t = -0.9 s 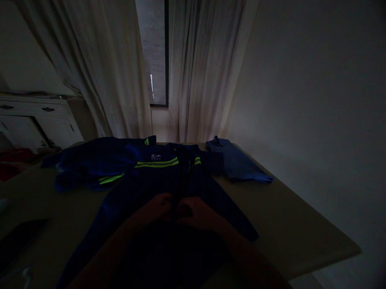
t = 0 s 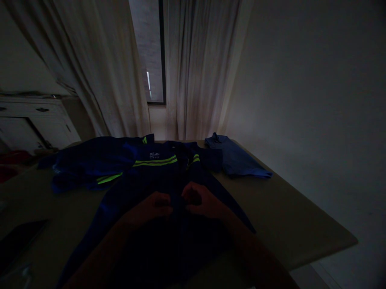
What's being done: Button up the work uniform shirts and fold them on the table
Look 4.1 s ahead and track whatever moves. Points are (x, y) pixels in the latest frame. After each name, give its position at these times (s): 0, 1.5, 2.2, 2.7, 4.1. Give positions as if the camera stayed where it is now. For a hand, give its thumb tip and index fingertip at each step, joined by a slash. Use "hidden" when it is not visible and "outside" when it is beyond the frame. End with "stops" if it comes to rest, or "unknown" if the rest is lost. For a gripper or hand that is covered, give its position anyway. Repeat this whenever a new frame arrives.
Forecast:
right hand: (186, 210)/(184, 197) (179, 215)/(181, 212) (178, 211)/(179, 210) (178, 213)/(181, 215) (179, 207)/(179, 207)

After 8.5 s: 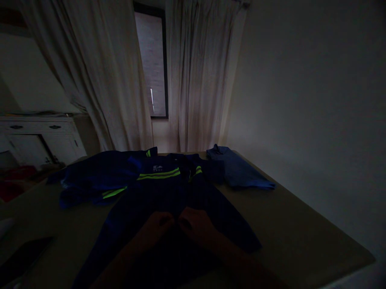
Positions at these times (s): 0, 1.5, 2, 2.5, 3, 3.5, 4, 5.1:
left hand: (175, 220)/(173, 228) (176, 225)/(173, 228) (175, 226)/(173, 228) (174, 226)/(175, 226) (177, 228)/(179, 230) (182, 241)/(191, 238) (171, 217)/(169, 207) (175, 208)/(178, 208)
right hand: (182, 224)/(179, 223) (181, 223)/(180, 222) (180, 224)/(180, 223) (181, 222)/(180, 223) (185, 218)/(181, 220) (174, 220)/(184, 216) (188, 208)/(186, 207) (183, 206)/(183, 205)

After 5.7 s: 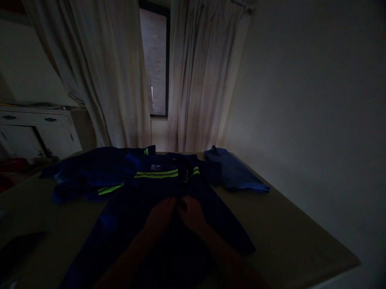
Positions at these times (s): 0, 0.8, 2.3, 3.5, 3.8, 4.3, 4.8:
left hand: (170, 210)/(175, 207) (172, 206)/(175, 208) (171, 208)/(176, 208) (175, 203)/(176, 204) (176, 202)/(175, 205) (175, 204)/(175, 204) (173, 201)/(175, 201)

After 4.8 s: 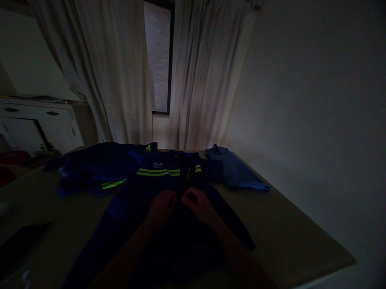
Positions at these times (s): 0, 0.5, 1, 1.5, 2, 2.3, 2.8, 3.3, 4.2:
navy work shirt with neon stripes: (168, 214) (169, 214) (171, 221) (173, 218) stops
left hand: (175, 198)/(177, 197) (172, 202)/(175, 193) (172, 247)/(174, 222) (174, 195)/(177, 192) (175, 191)/(178, 192) (174, 193)/(178, 194) (173, 192)/(177, 192) (175, 191)/(176, 188) (173, 194)/(176, 187)
right hand: (182, 202)/(183, 201) (208, 256)/(195, 249) (193, 243)/(190, 236) (185, 195)/(184, 192) (180, 191)/(178, 190) (181, 192)/(179, 190) (180, 193)/(178, 192) (181, 193)/(180, 193) (203, 186)/(203, 183)

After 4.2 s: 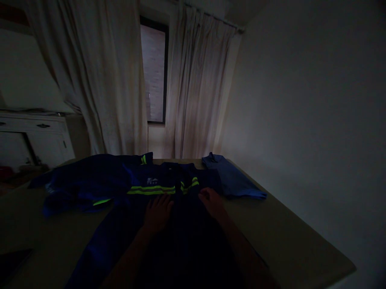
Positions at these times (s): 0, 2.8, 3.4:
navy work shirt with neon stripes: (169, 231) (166, 257) (167, 232)
right hand: (200, 196)/(200, 193) outside/(244, 253) (195, 179)/(196, 174)

